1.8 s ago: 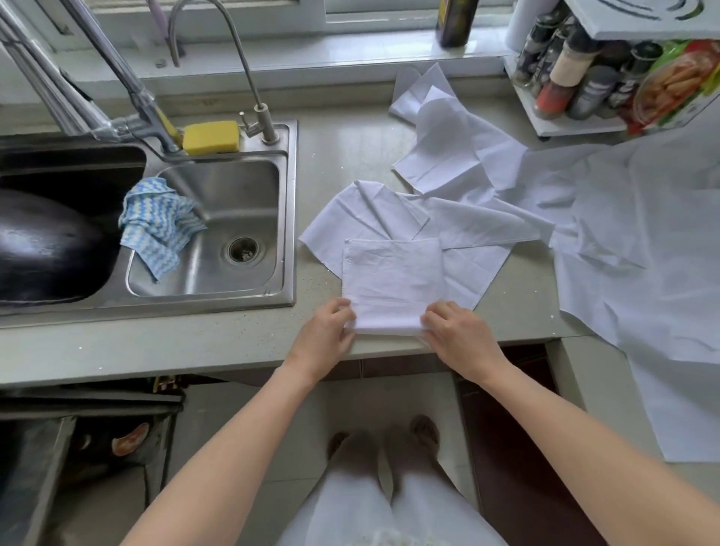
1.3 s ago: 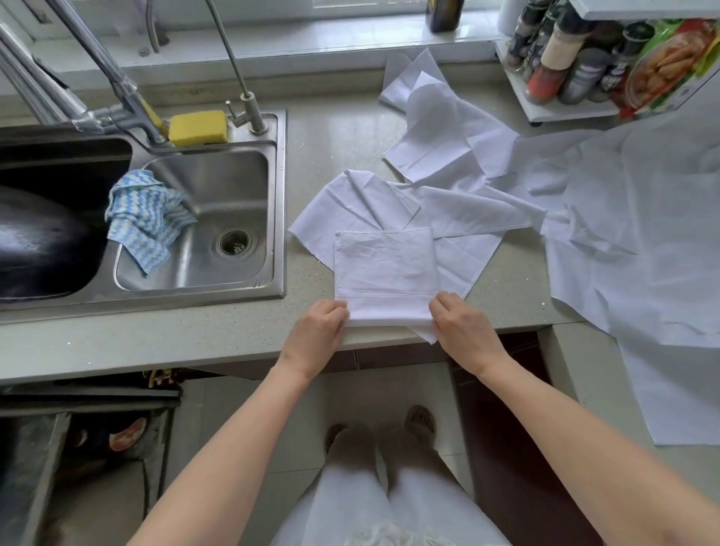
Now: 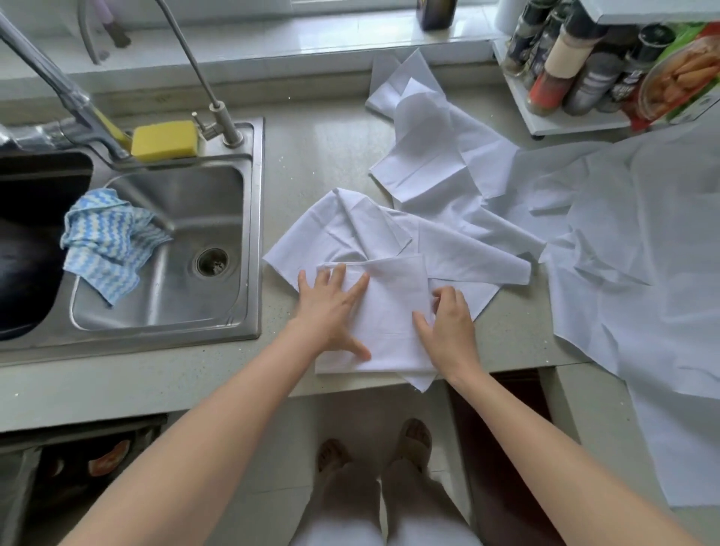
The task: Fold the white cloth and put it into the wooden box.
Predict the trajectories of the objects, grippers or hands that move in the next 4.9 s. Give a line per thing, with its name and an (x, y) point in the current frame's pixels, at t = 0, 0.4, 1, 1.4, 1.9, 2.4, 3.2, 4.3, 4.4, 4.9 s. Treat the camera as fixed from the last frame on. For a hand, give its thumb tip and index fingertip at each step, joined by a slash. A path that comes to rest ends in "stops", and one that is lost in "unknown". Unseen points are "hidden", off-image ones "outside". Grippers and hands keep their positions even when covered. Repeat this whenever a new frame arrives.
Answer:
white cloth napkin: (377, 315) (377, 315) (347, 317) (331, 317) (330, 319) (333, 320) (330, 322) (337, 325) stops
left hand: (370, 353)/(364, 268) (369, 364)/(368, 261) (362, 368)/(335, 283) (316, 372)/(297, 317) (309, 372)/(306, 325) (310, 366)/(319, 355) (328, 336)/(295, 354) (323, 374)/(337, 277) (324, 374)/(337, 277) (332, 358)/(336, 272)
right hand: (417, 313)/(431, 300) (418, 298)/(424, 313) (366, 301)/(375, 286) (311, 324)/(313, 300) (318, 321)/(321, 310) (343, 375)/(349, 358) (358, 361)/(352, 343) (365, 319)/(361, 307) (365, 285)/(366, 265) (362, 272)/(365, 273)

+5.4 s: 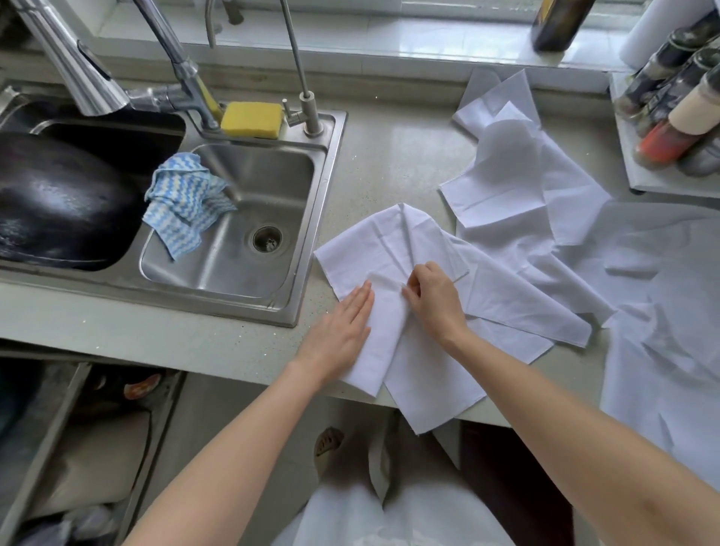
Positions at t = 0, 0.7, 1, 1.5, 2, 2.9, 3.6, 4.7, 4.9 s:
white cloth napkin: (375, 334) (371, 335) (366, 334) (373, 336) (114, 375) outside outside outside hidden
left hand: (369, 321)/(369, 284) (366, 325)/(367, 287) (369, 326)/(368, 284) (359, 338)/(337, 324) (137, 371)/(129, 367) outside outside outside outside
right hand: (410, 286)/(411, 287) (374, 383)/(383, 338) (400, 363)/(400, 333) (385, 295)/(392, 284) (184, 306)/(192, 303) outside outside outside outside/(44, 545)

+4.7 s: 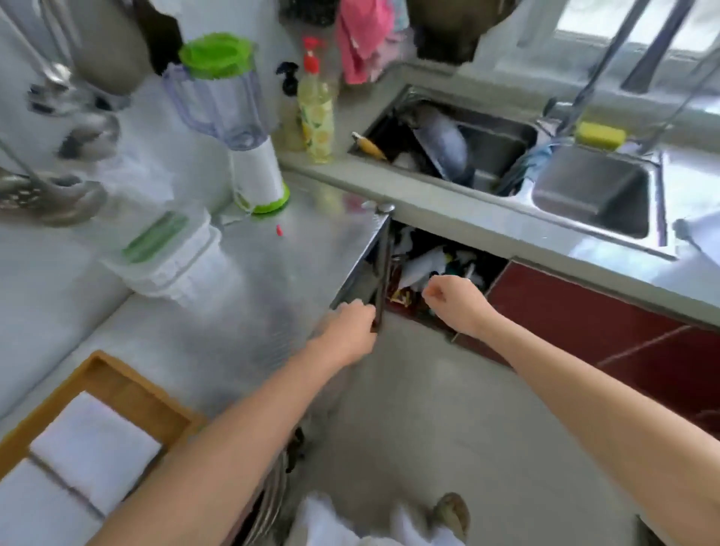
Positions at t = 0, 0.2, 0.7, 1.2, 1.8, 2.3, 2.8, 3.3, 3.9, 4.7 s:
white cloth napkin: (703, 239) (703, 239) (703, 239) (703, 239) outside outside outside outside outside outside
left hand: (375, 329)/(369, 317) (535, 316)/(525, 303) (687, 261)/(682, 255) outside outside outside outside (719, 243)/outside outside (691, 224)/(679, 230)
right hand: (432, 296)/(431, 303) (609, 311)/(596, 310) outside outside outside outside outside outside outside outside

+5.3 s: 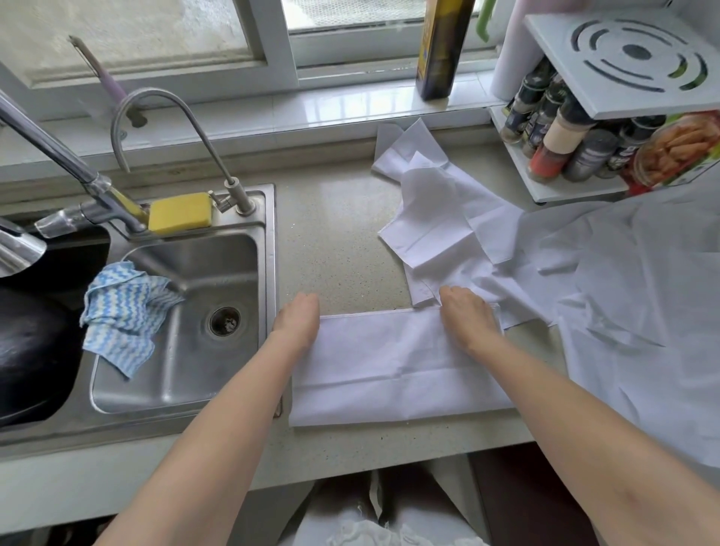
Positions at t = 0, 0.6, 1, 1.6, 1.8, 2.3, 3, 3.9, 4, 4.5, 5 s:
white cloth napkin: (396, 367) (396, 366) (396, 368) (401, 367) (403, 366) (401, 364) (398, 364) (443, 389) (441, 400) (387, 392) (386, 394)
left hand: (303, 313)/(311, 309) (295, 315)/(307, 313) (296, 316)/(304, 316) (344, 372)/(351, 343) (356, 382)/(349, 346) (385, 388)/(347, 346) (406, 414)/(394, 327) (446, 419)/(423, 340) (409, 380)/(393, 348) (321, 393)/(332, 389) (326, 396)/(335, 390)
right hand: (459, 301)/(448, 298) (458, 306)/(447, 299) (422, 320)/(418, 308) (376, 380)/(383, 340) (376, 380)/(383, 339) (463, 383)/(468, 345) (488, 357)/(491, 356) (533, 354)/(541, 371) (507, 349)/(507, 358) (361, 391)/(358, 379) (348, 393)/(342, 394)

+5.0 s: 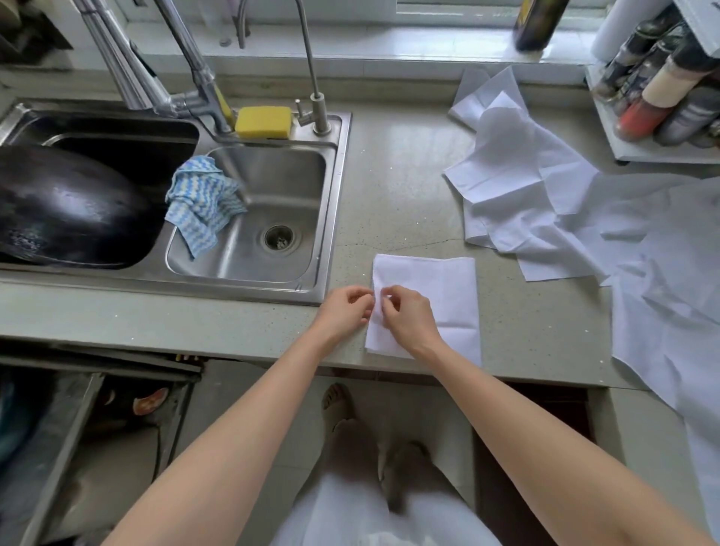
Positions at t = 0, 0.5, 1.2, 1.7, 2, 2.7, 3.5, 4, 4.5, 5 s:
white cloth napkin: (424, 307) (424, 307) (425, 302) (424, 307) (423, 299) (407, 324) (402, 318) (399, 310) stops
left hand: (368, 296)/(376, 296) (371, 302)/(382, 290) (415, 333)/(403, 290) (413, 343)/(393, 284) (412, 321)/(390, 267) (404, 361)/(415, 296) (384, 356)/(394, 329) (357, 314)/(359, 333) (345, 304)/(347, 303) (341, 293)/(337, 299)
right hand: (389, 298)/(382, 301) (448, 352)/(456, 320) (479, 357)/(492, 365) (457, 298)/(457, 261) (469, 322)/(461, 286) (451, 386)/(441, 346) (448, 322)/(451, 336) (433, 292)/(430, 304) (445, 299)/(451, 311) (446, 292)/(449, 299)

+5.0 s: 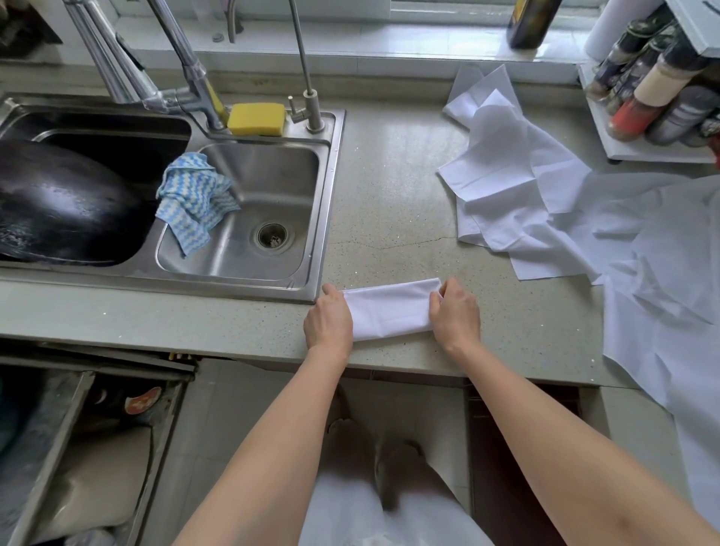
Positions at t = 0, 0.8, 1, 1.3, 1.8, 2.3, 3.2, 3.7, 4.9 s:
white cloth napkin: (390, 308) (394, 310) (393, 310) (394, 310) (395, 312) (386, 312) (220, 334) outside outside
left hand: (334, 291)/(329, 297) (329, 299)/(327, 277) (329, 300)/(327, 279) (331, 302)/(328, 276) (335, 298)/(334, 282) (367, 304)/(355, 281) (139, 317)/(151, 346) outside outside
right hand: (438, 290)/(441, 298) (448, 308)/(422, 283) (445, 310)/(423, 285) (443, 308)/(425, 284) (401, 319)/(375, 287) (411, 310)/(408, 274) (253, 325)/(280, 318) outside outside

